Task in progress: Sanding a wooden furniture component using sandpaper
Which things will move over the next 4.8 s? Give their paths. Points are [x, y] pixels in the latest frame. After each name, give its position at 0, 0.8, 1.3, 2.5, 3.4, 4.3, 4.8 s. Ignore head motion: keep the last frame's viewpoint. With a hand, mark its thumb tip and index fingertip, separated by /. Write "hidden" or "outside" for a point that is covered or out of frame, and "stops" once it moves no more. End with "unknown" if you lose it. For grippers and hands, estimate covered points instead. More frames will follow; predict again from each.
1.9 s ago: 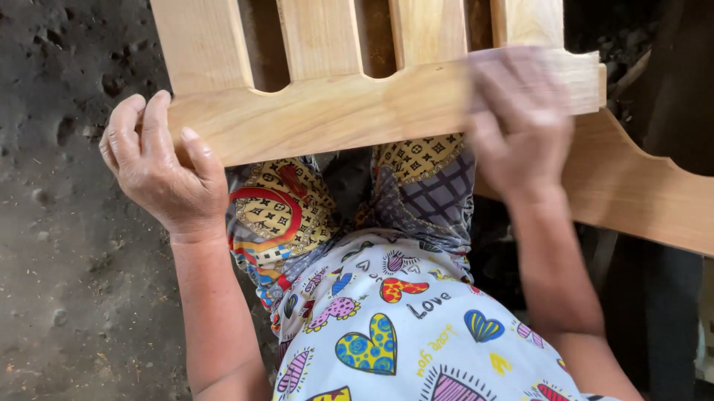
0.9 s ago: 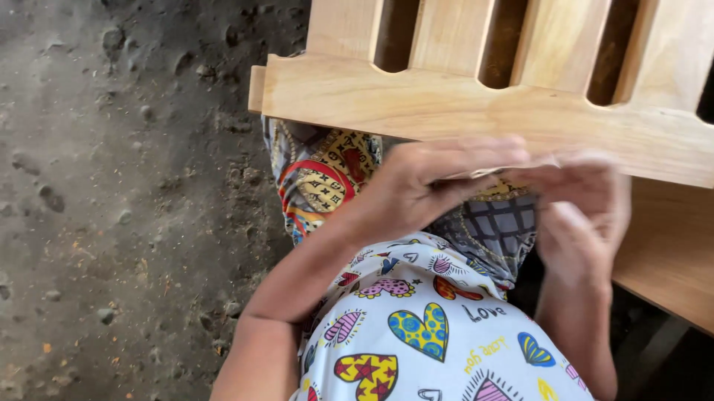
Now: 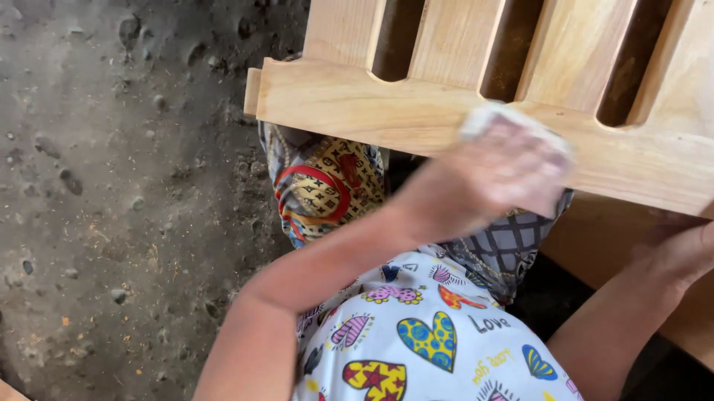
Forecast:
slatted wooden furniture panel: [485, 89] [500, 93] [551, 91] [540, 101] [543, 107] [535, 89] [535, 100]
folded maroon sandpaper: [519, 154] [581, 168] [421, 81] [372, 95] [302, 89] [600, 218] [394, 42]
left hand: [514, 174]/[548, 166] [573, 198]/[614, 177] [472, 115]/[479, 99] [385, 130]/[387, 107] [305, 106]/[288, 71] [596, 243]/[638, 223] [440, 78]/[449, 51]
right hand: outside/[709, 134] [706, 222]/[694, 208] [667, 244]/[658, 223] [660, 239]/[658, 216] [663, 247]/[662, 214] [647, 242]/[652, 221] [658, 251]/[650, 216]

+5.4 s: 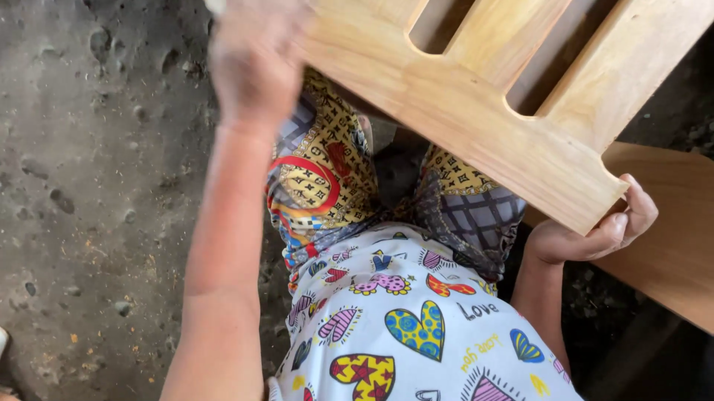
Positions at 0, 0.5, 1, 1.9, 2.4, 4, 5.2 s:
slatted wooden furniture panel: [491, 67] [442, 56] [447, 56] [468, 50] [465, 59] [445, 68] [413, 79]
folded maroon sandpaper: [251, 9] [452, 109] [364, 50] [439, 94] hidden [512, 153] [266, 60]
left hand: [316, 21]/[321, 5] [451, 132]/[486, 107] [390, 74]/[399, 60] [456, 120]/[472, 86] outside/[212, 14] [524, 187]/[549, 157] [267, 99]/[272, 76]
right hand: [623, 221]/[623, 183] [651, 203]/[645, 171] [664, 200]/[662, 161] [664, 194]/[659, 165] [617, 187]/[628, 163] [660, 204]/[654, 166] [676, 231]/[663, 210]

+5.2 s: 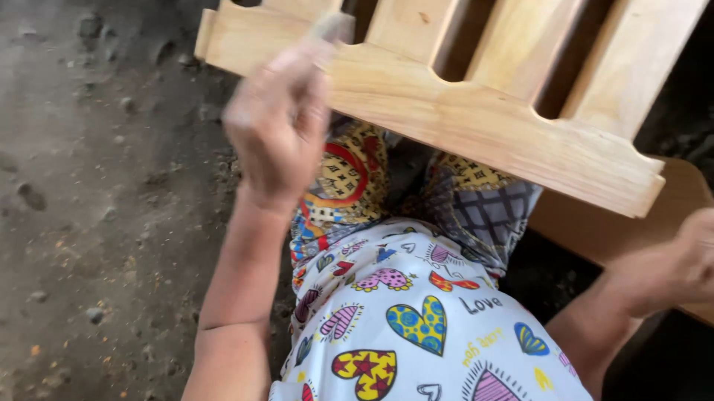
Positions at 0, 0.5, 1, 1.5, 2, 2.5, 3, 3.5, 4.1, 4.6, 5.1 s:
slatted wooden furniture panel: [469, 67] [469, 67] [462, 29] [471, 9] outside [472, 0] [467, 7] [458, 29] [430, 41] [430, 48] [430, 53]
folded maroon sandpaper: [326, 42] [608, 190] outside [637, 90] [617, 81] outside [609, 92] [640, 80] [579, 96] [578, 82] outside
left hand: [323, 80]/[327, 59] [496, 137]/[491, 67] [551, 111]/[572, 26] [443, 89]/[454, 61] [441, 87]/[453, 63] [443, 87]/[453, 65] [453, 174]/[449, 73] [443, 181]/[441, 95] [450, 189]/[457, 113] stops
right hand: [685, 221]/[673, 202] [620, 197]/[690, 156] outside [587, 124]/[594, 104] [597, 101]/[608, 70] [645, 10]/outside [601, 117]/[601, 96] [629, 97]/[619, 99] [573, 113]/[567, 101] [573, 103]/[573, 81] outside

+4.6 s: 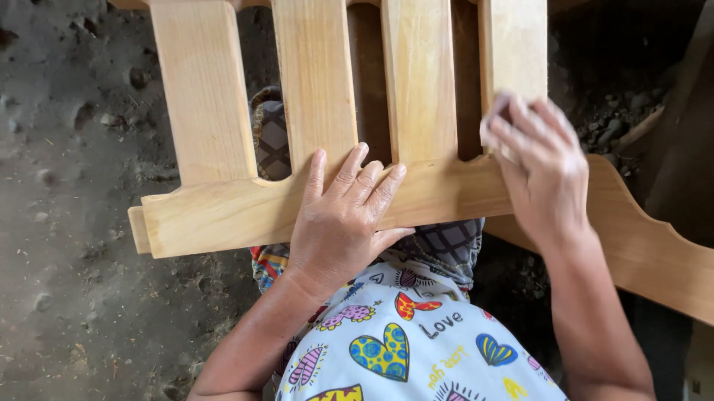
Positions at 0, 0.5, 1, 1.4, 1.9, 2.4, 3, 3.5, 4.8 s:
slatted wooden furniture panel: [363, 111] [363, 116] [364, 118] [366, 117] [363, 113] [367, 111] [377, 111] [396, 136] [411, 116]
folded maroon sandpaper: [499, 120] [504, 26] [503, 155] [523, 36] [529, 75] [554, 101] [526, 54] [480, 218] [407, 149]
left hand: [411, 233]/[400, 169] [409, 234]/[400, 169] [409, 233]/[401, 168] [410, 234]/[399, 171] [408, 231]/[401, 167] [406, 233]/[400, 168] [404, 235]/[403, 169] [466, 250]/[449, 152] [419, 168]/[451, 151]
right hand: [499, 139]/[494, 119] [496, 32]/[487, 18] [502, 169]/[495, 156] [518, 46]/[522, 59] [532, 96]/[521, 87] [545, 125]/[547, 97] [516, 80]/[518, 59] [501, 232]/[489, 223] [431, 220]/[444, 191]

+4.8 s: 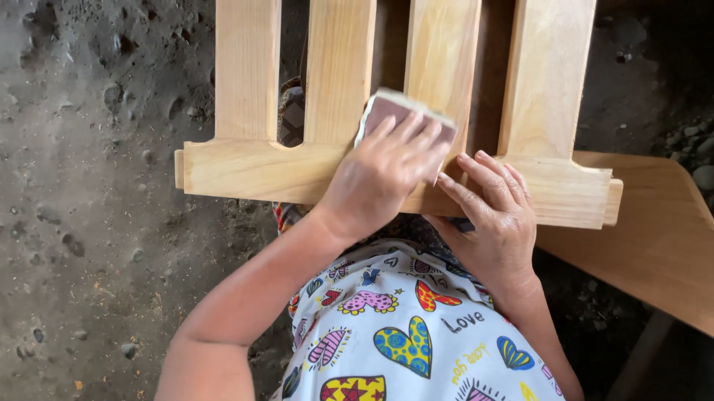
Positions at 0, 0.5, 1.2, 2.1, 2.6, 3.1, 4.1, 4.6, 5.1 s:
slatted wooden furniture panel: [396, 95] [397, 96] [405, 93] [407, 86] [396, 101] [394, 99] [394, 95] [391, 107] [388, 113]
folded maroon sandpaper: [405, 131] [442, 14] [465, 23] [437, 127] [443, 27] [432, 38] [423, 79] [319, 121] [342, 26]
left hand: [418, 151]/[450, 136] [461, 43]/[469, 46] [493, 72]/[483, 65] [458, 162]/[470, 156] [452, 59]/[481, 52] [434, 63]/[472, 50] [434, 102]/[467, 83] [336, 133]/[352, 130] [343, 44]/[364, 39]
right hand: [428, 205]/[440, 176] [429, 205]/[442, 178] [433, 203]/[449, 182] [432, 200]/[450, 183] [431, 203]/[447, 185] [430, 202]/[449, 186] [429, 205]/[447, 185] [445, 196]/[443, 169] [451, 197]/[445, 170]

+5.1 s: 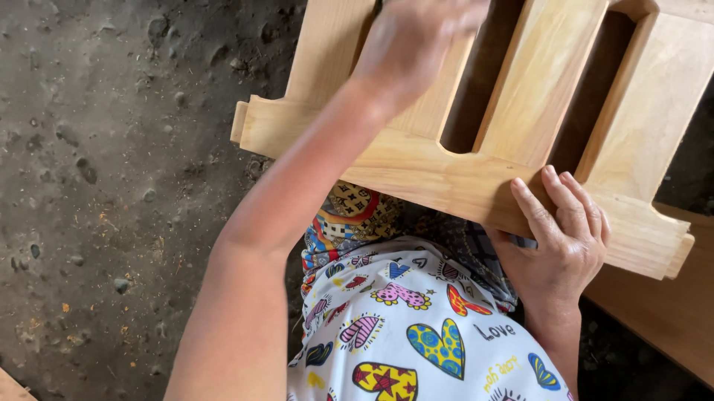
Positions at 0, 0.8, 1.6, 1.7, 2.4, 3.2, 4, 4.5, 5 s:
slatted wooden furniture panel: [480, 111] [479, 107] [480, 112] [480, 113] [476, 112] [479, 108] [477, 108] [470, 106] [496, 91]
folded maroon sandpaper: [446, 9] hidden [453, 19] [427, 84] hidden hidden [491, 11] [404, 121] hidden
right hand: [508, 210]/[515, 182] [511, 212]/[512, 186] [508, 213]/[512, 187] [507, 206]/[513, 185] [507, 208]/[513, 183] [505, 209]/[512, 183] [507, 209]/[512, 183] [520, 217]/[515, 182] [565, 199]/[567, 162]

